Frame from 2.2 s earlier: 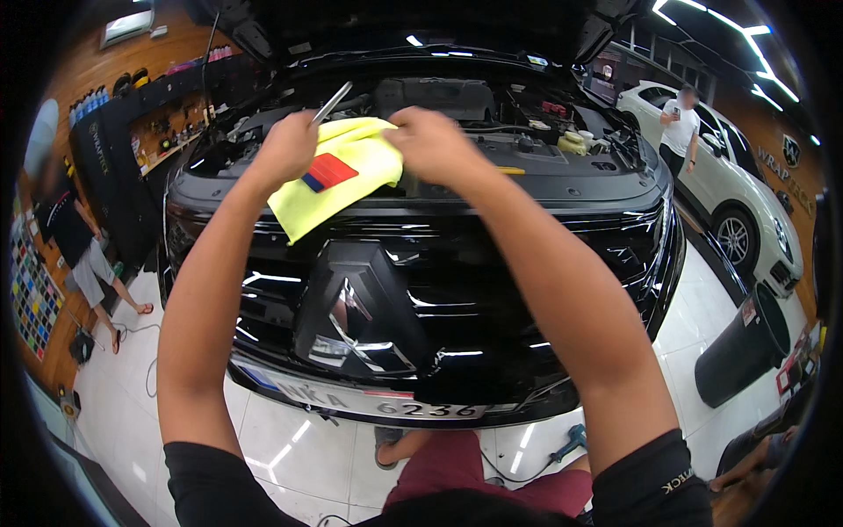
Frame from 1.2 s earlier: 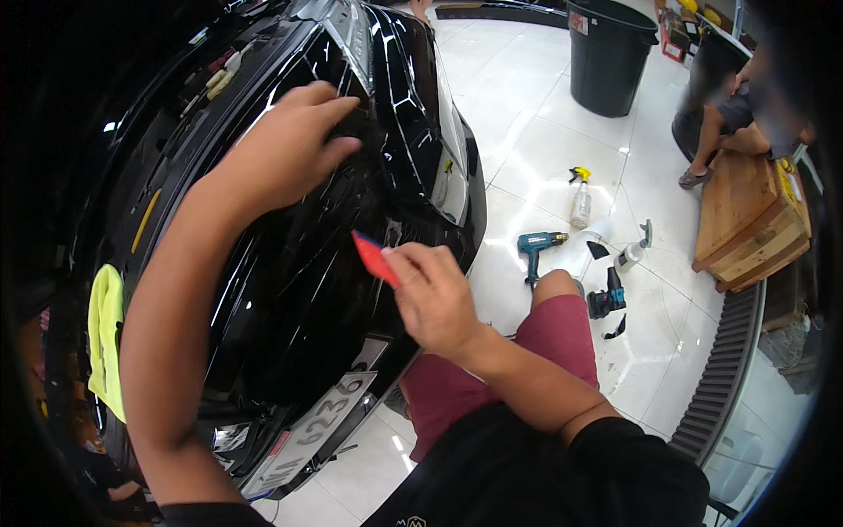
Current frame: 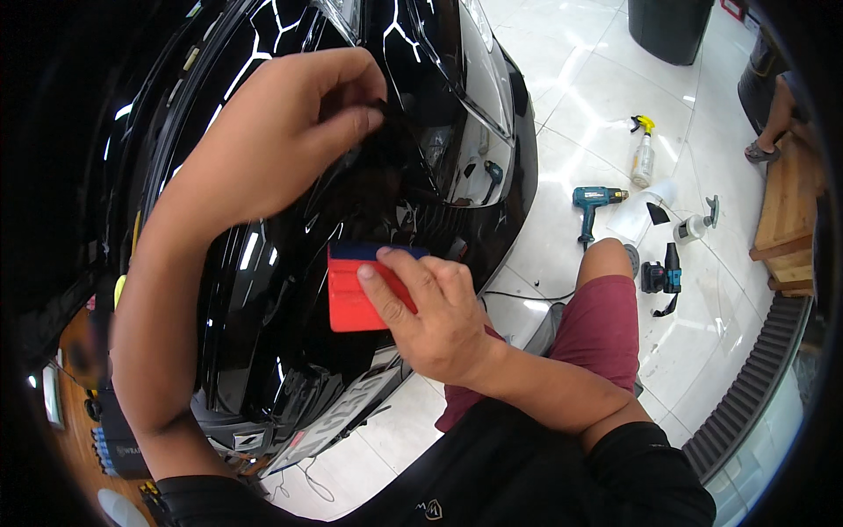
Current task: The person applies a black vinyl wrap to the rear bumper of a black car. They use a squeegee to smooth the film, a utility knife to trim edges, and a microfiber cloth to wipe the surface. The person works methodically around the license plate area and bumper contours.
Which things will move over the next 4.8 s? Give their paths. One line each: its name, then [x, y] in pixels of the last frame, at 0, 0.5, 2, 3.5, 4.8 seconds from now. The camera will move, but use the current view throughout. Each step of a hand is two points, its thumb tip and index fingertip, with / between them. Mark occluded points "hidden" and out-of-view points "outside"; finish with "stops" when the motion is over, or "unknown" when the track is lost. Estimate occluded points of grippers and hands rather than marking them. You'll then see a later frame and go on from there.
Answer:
red squeegee with blue edge: [369, 286] [397, 295] [438, 155] [396, 262] [384, 242]
black vinyl wrap film: [323, 224] [320, 288] [339, 243] [323, 276] [321, 280]
left hand: [357, 132]/[357, 125] [315, 368]/[337, 348] [367, 101]/[358, 92] [353, 122]/[355, 113] [351, 115]/[342, 100]
right hand: [388, 311]/[366, 270] [382, 352]/[361, 322] [430, 186]/[433, 159] [425, 274]/[398, 252] [421, 245]/[373, 230]

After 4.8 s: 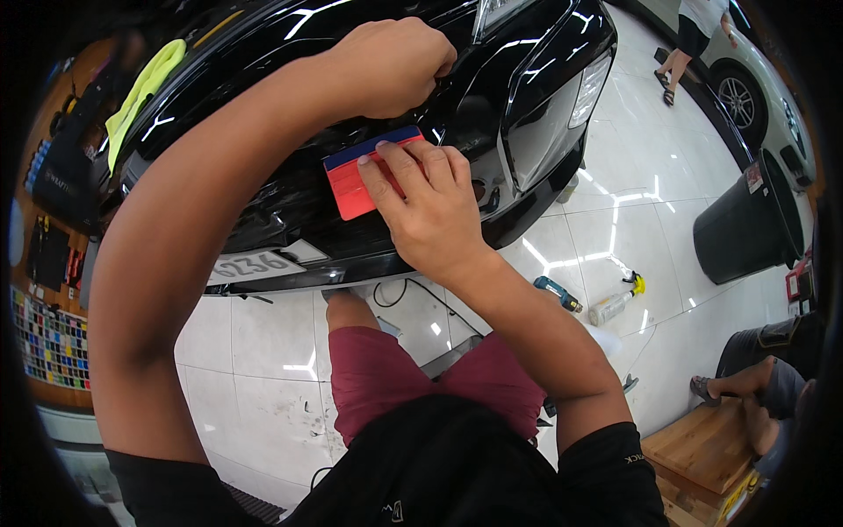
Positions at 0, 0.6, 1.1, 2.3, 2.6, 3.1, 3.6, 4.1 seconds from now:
yellow microfiber cloth: [142, 95] hidden hidden [152, 73] [154, 180] [300, 180] [226, 253] [219, 288]
red squeegee with blue edge: [369, 173] [374, 145] [410, 104] [409, 121] [557, 252] [591, 257] [559, 258] [391, 136]
black vinyl wrap film: [310, 165] [296, 166] [300, 159] [329, 153] stops
left hand: [425, 82]/[429, 68] [392, 84]/[402, 86] [444, 78]/[442, 73] [122, 107]/[123, 102] [185, 242]/[181, 201] [405, 207]/[392, 149] [287, 246]/[265, 210] [211, 290]/[212, 284]
right hand: [389, 195]/[370, 159] [380, 192]/[399, 148] [391, 150]/[423, 133] [402, 144]/[417, 131] [561, 250]/[557, 232] [595, 264]/[590, 250] [564, 265]/[558, 251] [392, 145]/[402, 122]

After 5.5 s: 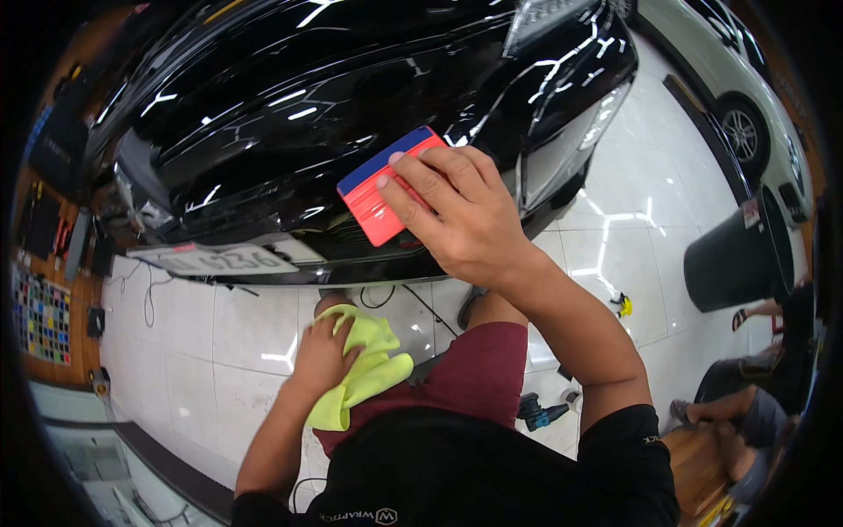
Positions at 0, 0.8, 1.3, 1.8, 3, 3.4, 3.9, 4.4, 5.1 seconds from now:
yellow microfiber cloth: [361, 365] [332, 397] [337, 388] [337, 388] [337, 388] [347, 368] [115, 226] [210, 20] [210, 20]
red squeegee with blue edge: [390, 187] [211, 116] [289, 334] [298, 377] [154, 72] [154, 72] [154, 72] [154, 72] hidden
silver utility knife: hidden hidden [332, 392] [345, 397] [200, 365] [251, 266] hidden [468, 274] [449, 181]
left hand: [354, 349]/[345, 323] [309, 403]/[305, 397] [347, 401]/[351, 405] [354, 392]/[357, 396] [201, 362]/[202, 360] [343, 397]/[331, 375] [63, 187]/[81, 189] outside [474, 63]/[507, 75]
right hand: [422, 208]/[397, 175] [259, 113]/[225, 102] [286, 332]/[289, 326] [291, 374]/[299, 367] [164, 261]/[145, 240] [293, 278]/[281, 258] outside/[660, 6] [461, 288]/[450, 268] [448, 203]/[443, 207]

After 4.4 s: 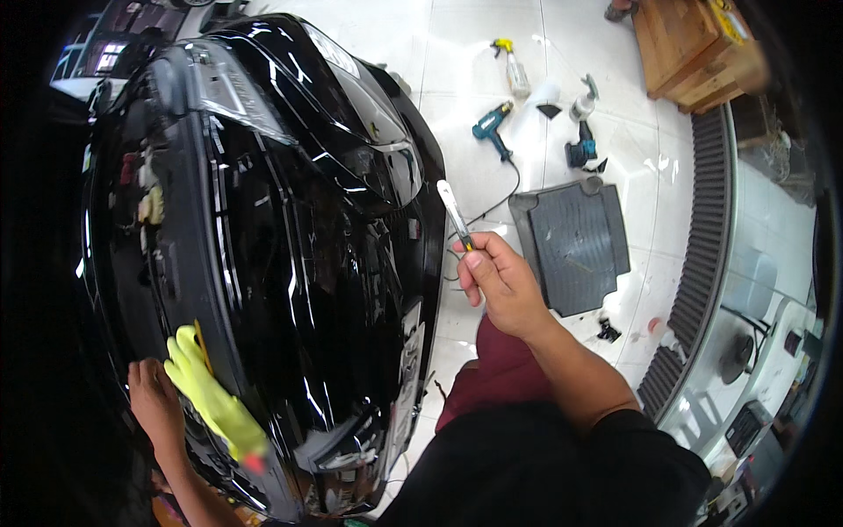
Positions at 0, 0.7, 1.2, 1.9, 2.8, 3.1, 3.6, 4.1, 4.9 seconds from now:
silver utility knife: [460, 229] [384, 222] [371, 230] [331, 223] [341, 202] [342, 198] [342, 197] [343, 203] [336, 207]
left hand: [160, 373]/[155, 366] [297, 198]/[308, 170] [292, 202]/[309, 179] [286, 190]/[297, 169] [282, 186]/[292, 171] [281, 186]/[289, 171] [286, 185]/[292, 171] [291, 187]/[298, 171] [305, 248]/[326, 221]
right hand: [469, 243]/[454, 244] [409, 238]/[409, 238] [403, 262]/[405, 229] [354, 245]/[351, 212] [368, 225]/[357, 194] [374, 222]/[359, 193] [373, 222]/[357, 191] [376, 229]/[360, 197] [365, 241]/[364, 219]

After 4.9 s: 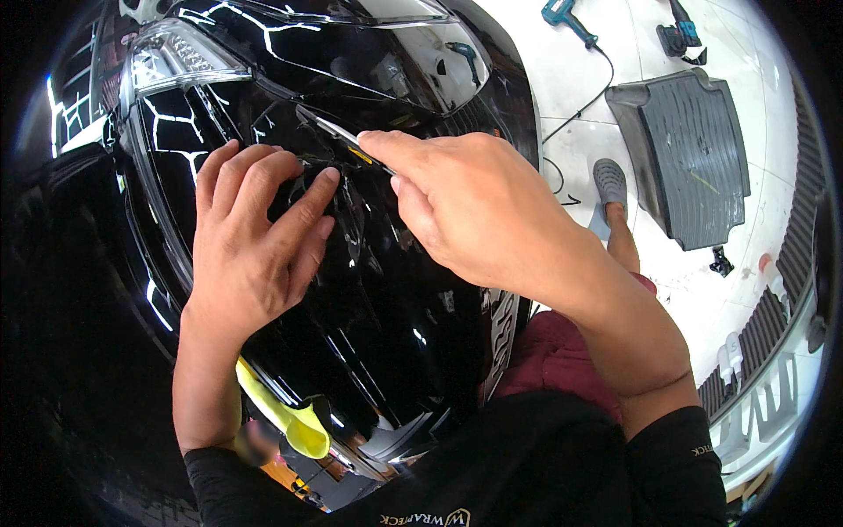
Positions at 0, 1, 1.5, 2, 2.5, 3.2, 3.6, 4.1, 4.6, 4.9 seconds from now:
silver utility knife: [354, 144] [377, 188] [384, 209] [395, 221] [399, 233] [397, 270] [396, 290] [394, 312] [404, 311] [408, 322]
left hand: [311, 220]/[330, 172] [322, 263]/[339, 226] [329, 282]/[344, 258] [330, 280]/[345, 251] [331, 276]/[343, 250] [285, 254]/[296, 235] [300, 251]/[307, 231] [295, 250]/[303, 226] stops
right hand: [399, 191]/[390, 154] [422, 238]/[399, 189] [423, 260]/[406, 211] [432, 273]/[413, 224] [434, 288]/[417, 237] [415, 321]/[409, 282] [401, 329]/[406, 290] [387, 336]/[405, 300] [401, 339]/[413, 298] [405, 350]/[417, 312]

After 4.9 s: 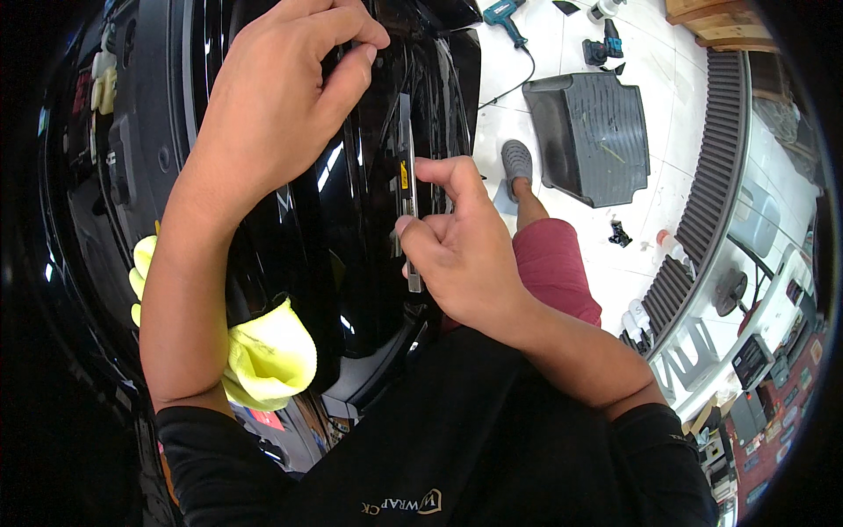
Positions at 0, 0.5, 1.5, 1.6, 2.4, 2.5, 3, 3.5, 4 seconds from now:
silver utility knife: [408, 191] [442, 172] [489, 101] [487, 104] [493, 74] [491, 80] [488, 86] [484, 97] [491, 118]
left hand: [361, 48]/[370, 37] [367, 203]/[377, 168] [474, 151]/[406, 150] [473, 144]/[407, 144] [391, 132]/[378, 140] [389, 142]/[382, 149] [405, 135]/[371, 156] [404, 135]/[372, 139] [410, 112]/[377, 132]
right hand: [403, 223]/[416, 183] [442, 192]/[435, 156] [498, 110]/[471, 86] [500, 112]/[474, 88] [486, 71]/[463, 69] [482, 75]/[466, 74] [482, 85]/[462, 78] [478, 97]/[455, 95] [476, 112]/[479, 127]

